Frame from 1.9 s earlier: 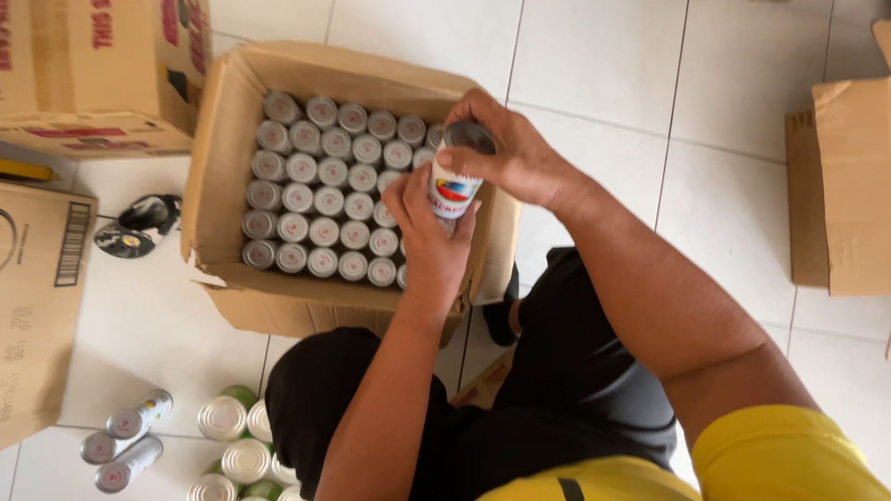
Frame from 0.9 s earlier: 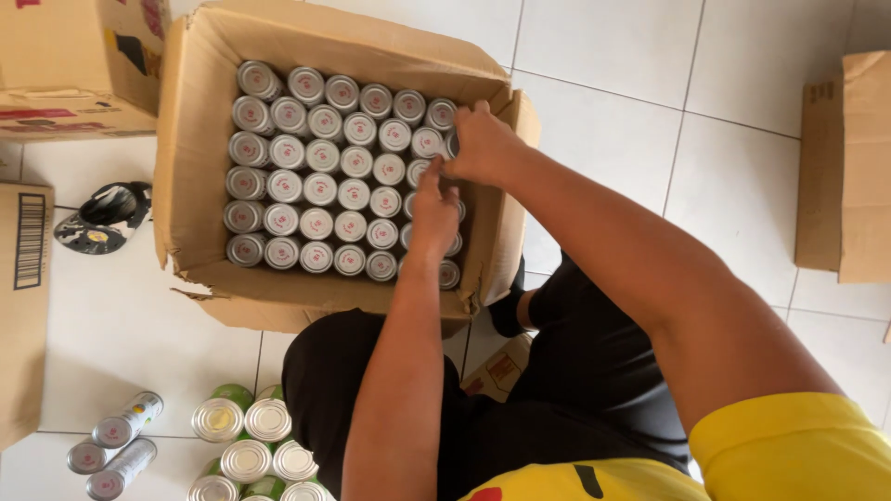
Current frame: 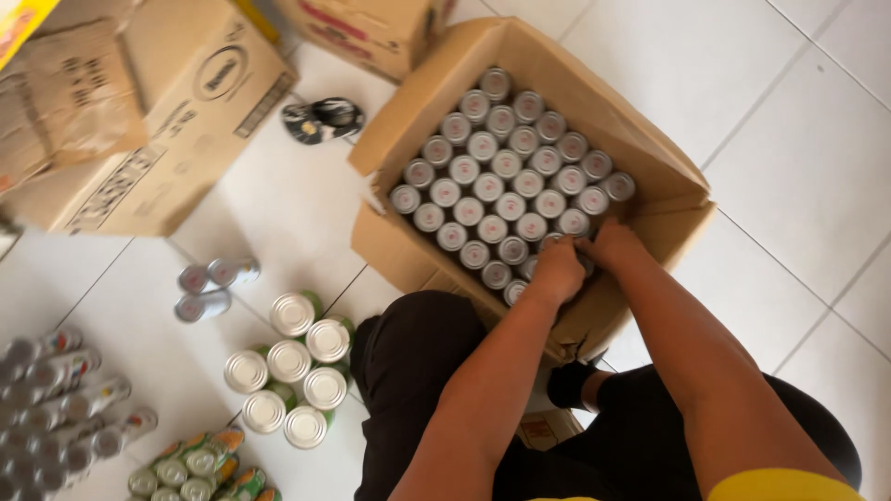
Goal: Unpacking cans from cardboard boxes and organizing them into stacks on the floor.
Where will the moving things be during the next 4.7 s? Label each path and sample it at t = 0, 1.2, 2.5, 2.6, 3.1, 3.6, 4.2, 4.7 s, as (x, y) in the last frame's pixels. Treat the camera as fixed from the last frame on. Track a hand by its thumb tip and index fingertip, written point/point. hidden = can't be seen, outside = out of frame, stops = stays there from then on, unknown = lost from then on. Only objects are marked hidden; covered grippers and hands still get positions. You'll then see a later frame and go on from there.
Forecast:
white-label mackerel can: (234, 271) (234, 271) (274, 282) (279, 282) (414, 296) (538, 283) (564, 269) (564, 264)
left hand: (571, 264)/(571, 238) (250, 306)/(260, 301) (294, 309)/(278, 281) (295, 314)/(280, 282) (377, 330)/(392, 285) (473, 275)/(531, 278) (520, 280)/(528, 243) (507, 259)/(541, 241)
right hand: (576, 244)/(612, 225) (279, 319)/(282, 314) (288, 290)/(264, 246) (295, 287)/(274, 239) (467, 267)/(454, 247) (563, 254)/(571, 223) (569, 228)/(575, 212) (586, 232)/(579, 208)

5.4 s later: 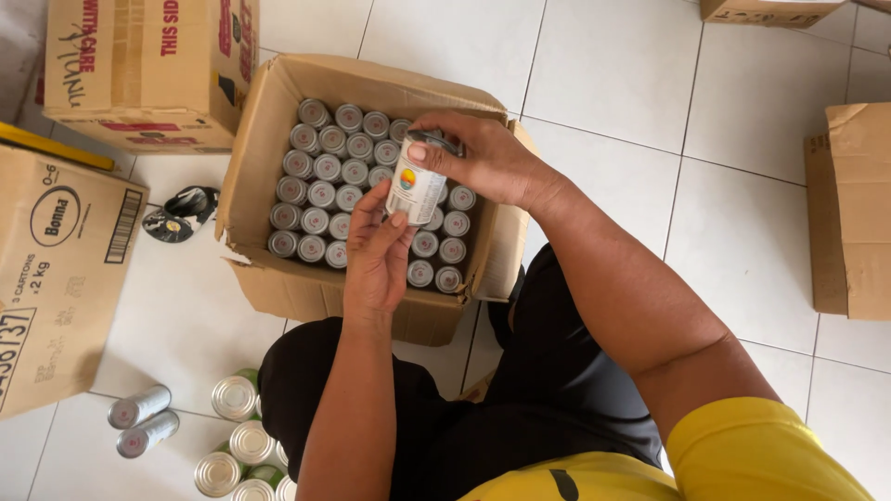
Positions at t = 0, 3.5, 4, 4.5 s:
right hand: (410, 153)/(414, 130) (408, 274)/(400, 255) (396, 280)/(384, 256) (397, 300)/(383, 278)

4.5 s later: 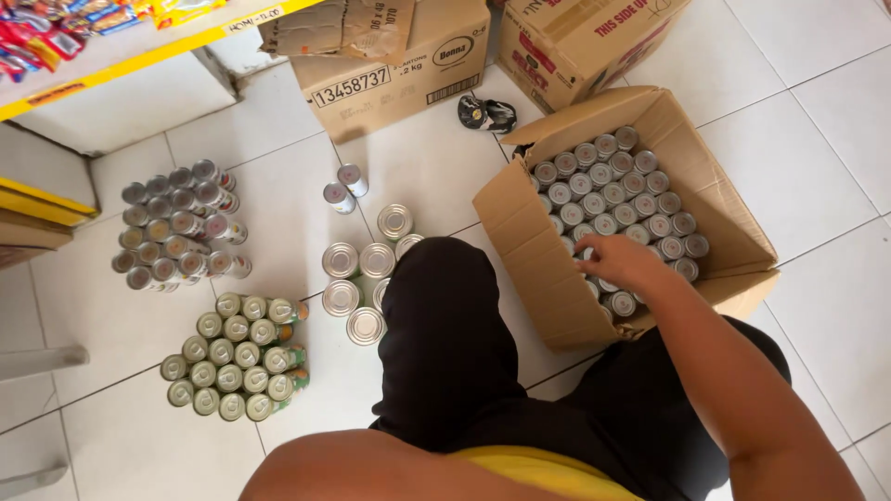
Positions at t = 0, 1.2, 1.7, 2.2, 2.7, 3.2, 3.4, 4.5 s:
white-label mackerel can: (340, 198) (354, 225) (364, 225) (418, 194) (587, 201) (682, 226) (697, 226) (707, 252)
right hand: (577, 269)/(578, 250) (370, 240)/(368, 214) (369, 236)/(366, 209) (437, 204)/(433, 174) (616, 196)/(609, 160) (718, 205)/(703, 188) (730, 199)/(716, 194) (718, 240)/(727, 237)

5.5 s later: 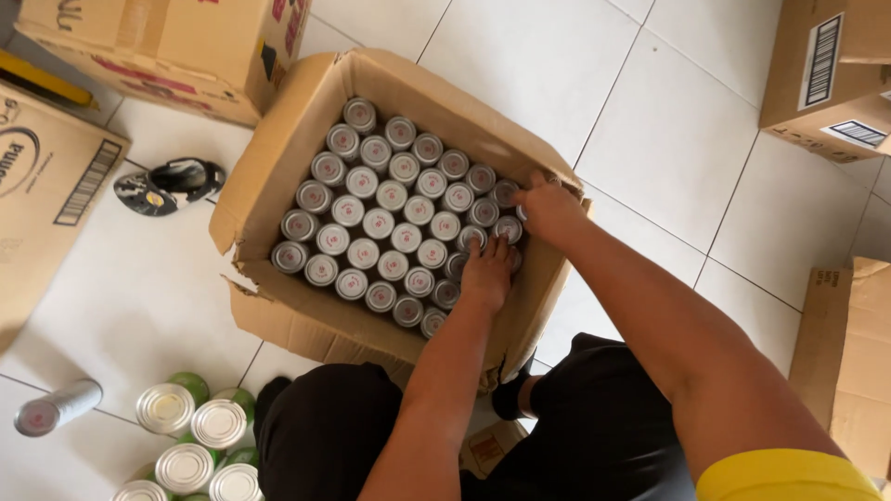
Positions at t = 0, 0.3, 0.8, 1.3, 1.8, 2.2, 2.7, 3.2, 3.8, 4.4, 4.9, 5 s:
white-label mackerel can: (526, 207) (523, 209) (508, 216) hidden hidden hidden hidden hidden hidden hidden hidden hidden
white-label mackerel can: (58, 408) (58, 408) (58, 408) (58, 408) (58, 408) (58, 408) (58, 408) (58, 408) (58, 408) (117, 395) (160, 360) (168, 351)
white-label mackerel can: outside outside outside outside outside outside outside outside outside outside (63, 445) (78, 426)
white-label mackerel can: outside outside outside outside outside outside outside outside outside outside (74, 438) (83, 434)
left hand: (505, 274)/(512, 245) (502, 278)/(511, 251) (492, 275)/(505, 245) (489, 286)/(495, 265) (451, 310)/(449, 290) (170, 432)/(172, 420) (296, 494)/(268, 500) outside outside outside (156, 392)/(107, 386) (168, 379)/(121, 369)
right hand: (530, 220)/(511, 202) (531, 221)/(522, 191) (523, 207)/(521, 200) (510, 244)/(512, 241) (502, 263)/(506, 252) (443, 254)/(453, 242) (390, 412)/(378, 394) (411, 384)/(401, 374) (251, 419)/(242, 416) (158, 385)/(118, 399) (194, 357)/(151, 340) (200, 351)/(160, 331)

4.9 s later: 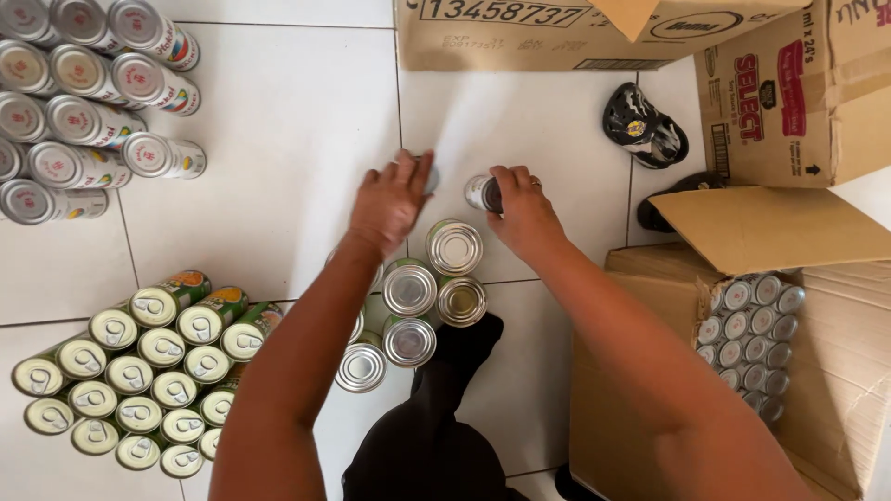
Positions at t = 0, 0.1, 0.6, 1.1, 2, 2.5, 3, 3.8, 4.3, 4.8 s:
white-label mackerel can: (486, 193) (494, 195) (503, 191) (511, 181) (485, 175) (471, 177) (465, 178) (459, 174) (464, 171) (451, 172)
white-label mackerel can: (425, 175) (446, 178) (440, 143) stops
white-label mackerel can: (404, 167) (410, 173) (436, 201) stops
white-label mackerel can: (163, 156) (163, 156) (163, 156) (192, 91) (197, 91) (355, 130) (426, 147) (405, 164) stops
white-label mackerel can: (77, 166) (77, 166) (77, 166) (77, 166) (77, 166) (77, 166) (77, 166) (133, 137) (142, 132) (247, 149)
white-label mackerel can: (92, 121) (92, 121) (92, 121) (92, 121) (92, 121) (92, 121) (92, 121) (92, 121) (57, 117) (162, 115)
white-label mackerel can: hidden hidden hidden hidden hidden hidden hidden (487, 179) (496, 178) (465, 168)
left hand: (430, 196)/(425, 149) (449, 201)/(447, 154) (401, 165)/(394, 113) (206, 124)/(173, 85) (225, 113)/(172, 70) (372, 147)/(342, 107) (441, 183)/(440, 130) (183, 163)/(114, 131) (192, 146)/(93, 117) (283, 166)/(232, 126)
right hand: (492, 219)/(495, 171) (497, 220)/(502, 174) (504, 210)/(519, 165) (519, 205)/(525, 178) (477, 183)/(476, 173) (462, 181)/(459, 170) (478, 182)/(475, 165) (482, 172)/(482, 163) (488, 178)/(488, 168) (450, 171)/(449, 158)

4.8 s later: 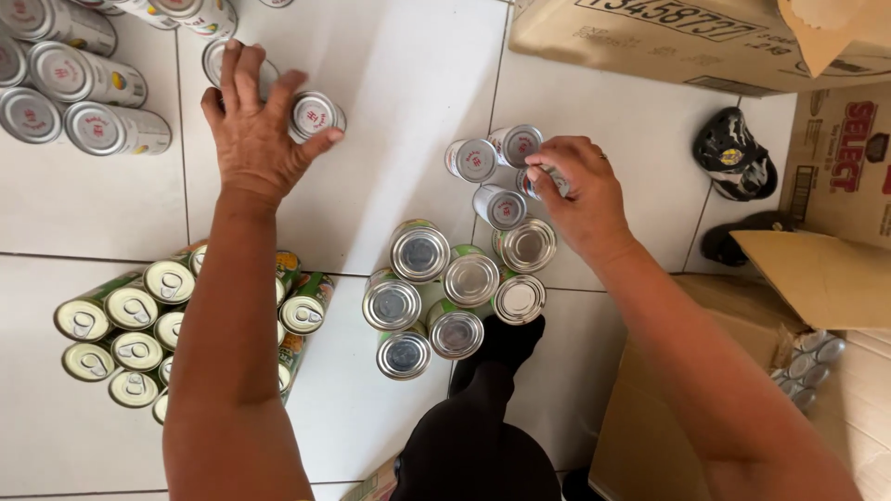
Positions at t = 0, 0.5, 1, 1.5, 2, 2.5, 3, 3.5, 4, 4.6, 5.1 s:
white-label mackerel can: (540, 181) (539, 187) (557, 190) (594, 216) (643, 279) (822, 459) outside outside outside outside outside
white-label mackerel can: (316, 117) (314, 130) (465, 200) stops
white-label mackerel can: (237, 68) (278, 82) (473, 117) (514, 134) stops
white-label mackerel can: hidden (270, 133) (440, 149) (478, 166) stops
white-label mackerel can: (560, 181) (576, 190) (605, 201) (568, 192) stops
left hand: (342, 137)/(294, 84) (259, 68)/(255, 51) (456, 100)/(458, 88) (573, 245)/(604, 184) (608, 304)/(625, 250) (755, 491)/(810, 414) outside outside outside outside outside
right hand: (532, 176)/(535, 162) (550, 182)/(552, 167) (575, 205)/(584, 173) (581, 239)/(604, 192) (651, 317)/(679, 250) (842, 498)/outside outside outside outside outside outside

